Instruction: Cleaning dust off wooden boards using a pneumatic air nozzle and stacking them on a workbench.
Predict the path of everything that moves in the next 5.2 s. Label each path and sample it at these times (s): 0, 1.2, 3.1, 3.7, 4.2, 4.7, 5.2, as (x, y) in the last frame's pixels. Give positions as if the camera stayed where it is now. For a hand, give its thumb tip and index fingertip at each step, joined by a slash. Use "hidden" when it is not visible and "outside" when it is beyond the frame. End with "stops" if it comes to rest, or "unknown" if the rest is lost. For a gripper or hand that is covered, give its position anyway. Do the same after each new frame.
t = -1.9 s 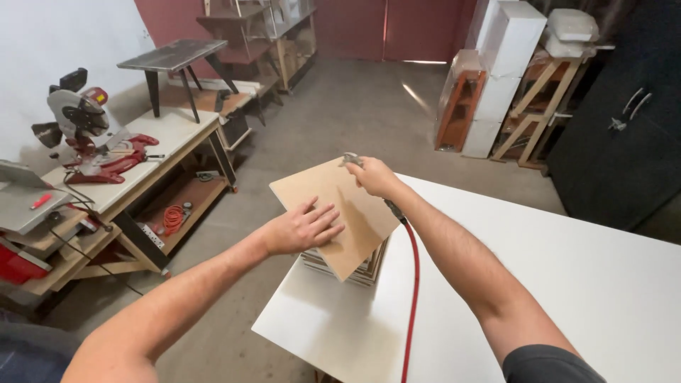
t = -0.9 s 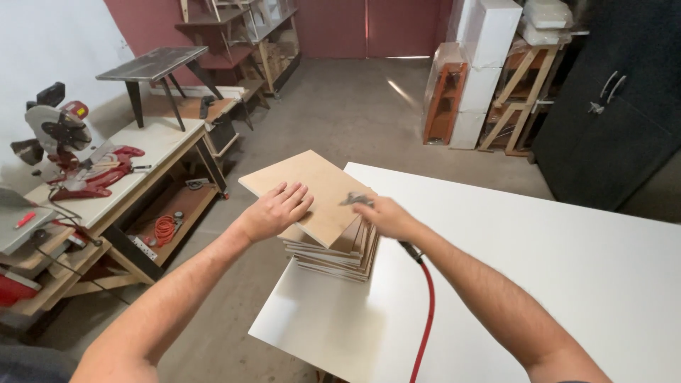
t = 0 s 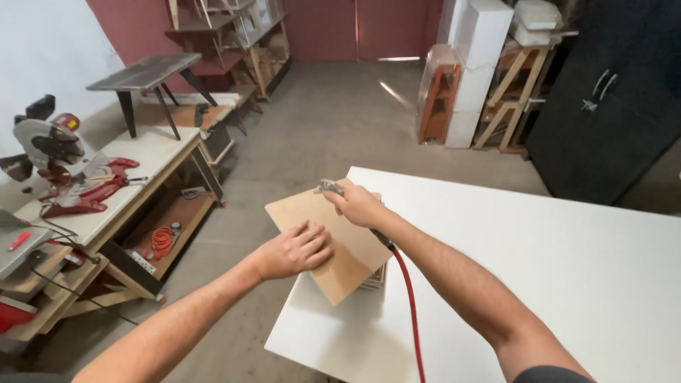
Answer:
metal air nozzle with red hose: (331, 188) (570, 328) outside outside (442, 357) (449, 365) (424, 363)
square wooden board: (332, 240) (413, 250) outside outside hidden hidden hidden
square wooden board: hidden (332, 225) (332, 225) (332, 225) (332, 225) (333, 229) (331, 253)
left hand: (324, 260)/(333, 252) (437, 316)/(423, 317) outside outside outside (342, 264)/(345, 273) (336, 286)/(340, 279)
right hand: (325, 203)/(335, 216) (575, 340)/(561, 327) outside outside (442, 366)/(426, 360) (446, 372)/(434, 364) (420, 369)/(412, 360)

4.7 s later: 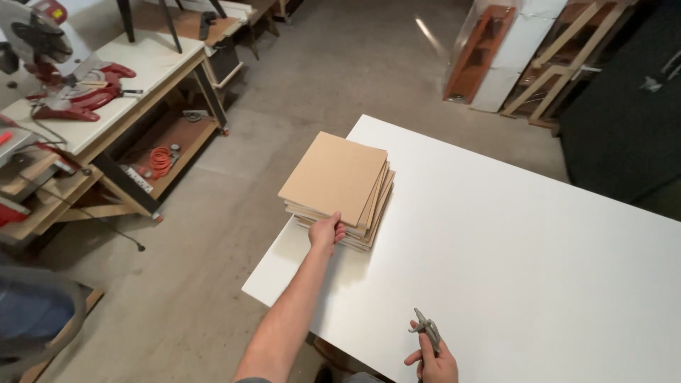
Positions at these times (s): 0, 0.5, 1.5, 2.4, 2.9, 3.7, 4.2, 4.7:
metal air nozzle with red hose: (428, 329) (403, 323) (339, 180) (320, 181) (366, 197) (325, 173) (325, 173) (369, 180)
square wooden board: (334, 177) (328, 202) (312, 152) (312, 164) (296, 161) (308, 195) (309, 202) (299, 199)
left hand: (339, 213)/(341, 222) (330, 235)/(335, 228) (328, 185)/(319, 173) (332, 200)/(321, 184) (314, 200)/(302, 185) (326, 243)/(320, 228) (326, 250)/(322, 231) (313, 249)/(309, 228)
right hand: (423, 334)/(413, 324) (398, 328)/(392, 318) (328, 178)/(337, 186) (308, 181)/(318, 190) (355, 198)/(363, 207) (318, 177)/(321, 170) (319, 176)/(322, 186) (364, 181)/(366, 198)

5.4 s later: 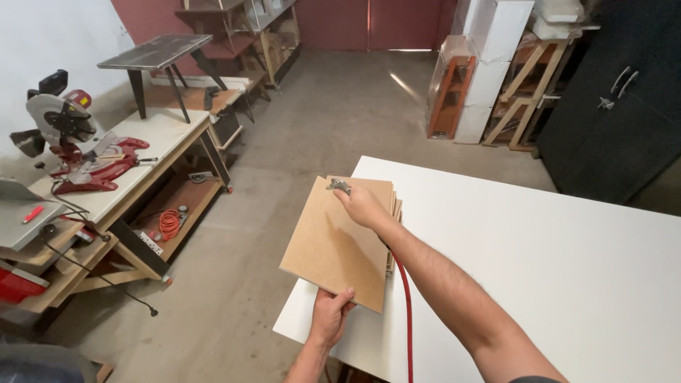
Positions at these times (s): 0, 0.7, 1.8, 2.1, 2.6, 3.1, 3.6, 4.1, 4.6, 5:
metal air nozzle with red hose: (340, 186) (372, 258) (391, 227) (379, 225) (356, 213) (335, 186) (326, 180) (340, 185) (386, 191) (379, 182)
square wooden board: (335, 245) (328, 215) (326, 177) (326, 189) (330, 201) (332, 221) (327, 221) (325, 218) (315, 202) (317, 208)
left hand: (352, 289)/(345, 273) (340, 251)/(329, 237) (319, 195)/(328, 189) (322, 209)/(331, 192) (329, 218)/(340, 199) (332, 232)/(345, 220) (327, 236)/(333, 226) (319, 236)/(327, 225) (308, 221)/(317, 211) (310, 227)/(318, 216)
right hand: (337, 189)/(337, 197) (362, 257)/(368, 267) (386, 233)/(387, 246) (368, 227)/(376, 245) (350, 218)/(355, 233) (332, 190)/(337, 203) (323, 186)/(328, 197) (335, 189)/(342, 198) (383, 196)/(386, 207) (376, 186)/(381, 196)

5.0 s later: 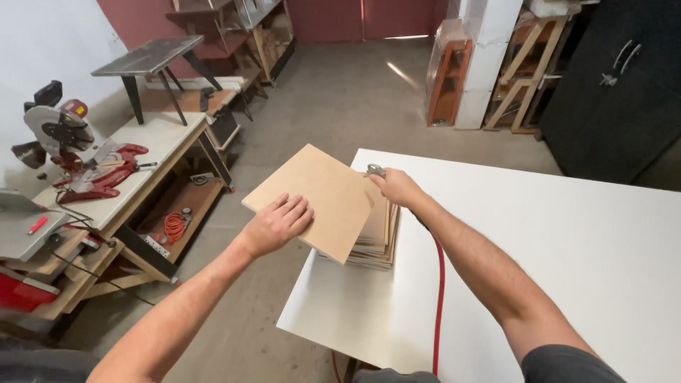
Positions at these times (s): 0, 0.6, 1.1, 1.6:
metal air nozzle with red hose: (376, 171) (348, 162) (344, 198) (328, 199)
square wooden board: (314, 201) (322, 221) (309, 202) (333, 228)
left hand: (308, 220)/(315, 209) (309, 240)/(318, 230) (304, 220)/(311, 204) (331, 234)/(338, 226)
right hand: (372, 176)/(379, 185) (343, 166)/(354, 171) (338, 203)/(347, 215) (321, 201)/(332, 210)

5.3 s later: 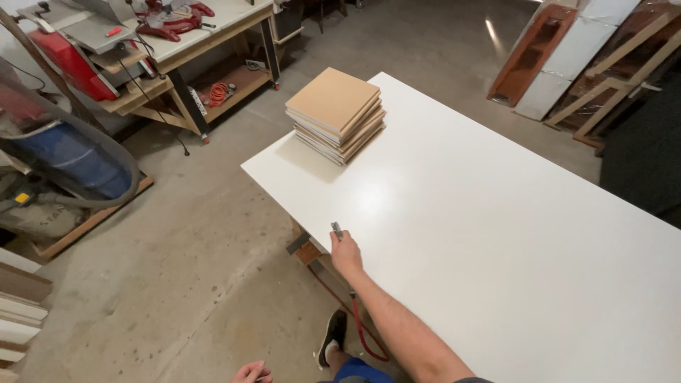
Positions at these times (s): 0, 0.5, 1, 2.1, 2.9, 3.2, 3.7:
metal air nozzle with red hose: (337, 231) (319, 156) (326, 143) (329, 118) (315, 92) (313, 72) (335, 94)
square wooden board: (332, 99) (332, 99) (322, 96) (318, 102) (289, 57) (296, 79) (267, 25)
right hand: (330, 233)/(335, 243) (311, 154)/(314, 162) (318, 137)/(328, 148) (323, 115)/(322, 130) (304, 88)/(313, 100) (303, 69)/(311, 78) (324, 92)/(325, 112)

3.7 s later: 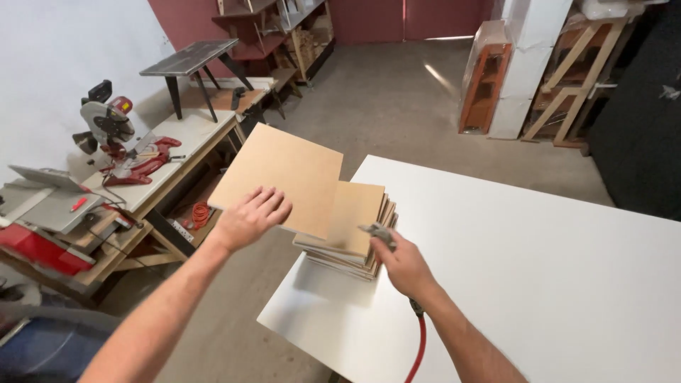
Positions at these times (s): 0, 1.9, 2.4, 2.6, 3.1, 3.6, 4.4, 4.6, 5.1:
metal air nozzle with red hose: (381, 235) hidden hidden hidden outside (404, 296) (367, 272) (362, 264) (386, 264)
square wooden board: (279, 179) outside outside stops
square wooden board: (351, 216) (351, 216) (351, 216) (351, 216) (351, 216) (351, 216) (335, 209) (335, 209) (334, 225)
left hand: (280, 209)/(291, 203) outside outside outside outside outside (326, 248)/(320, 235) (331, 252)/(318, 225) (323, 265)/(320, 247)

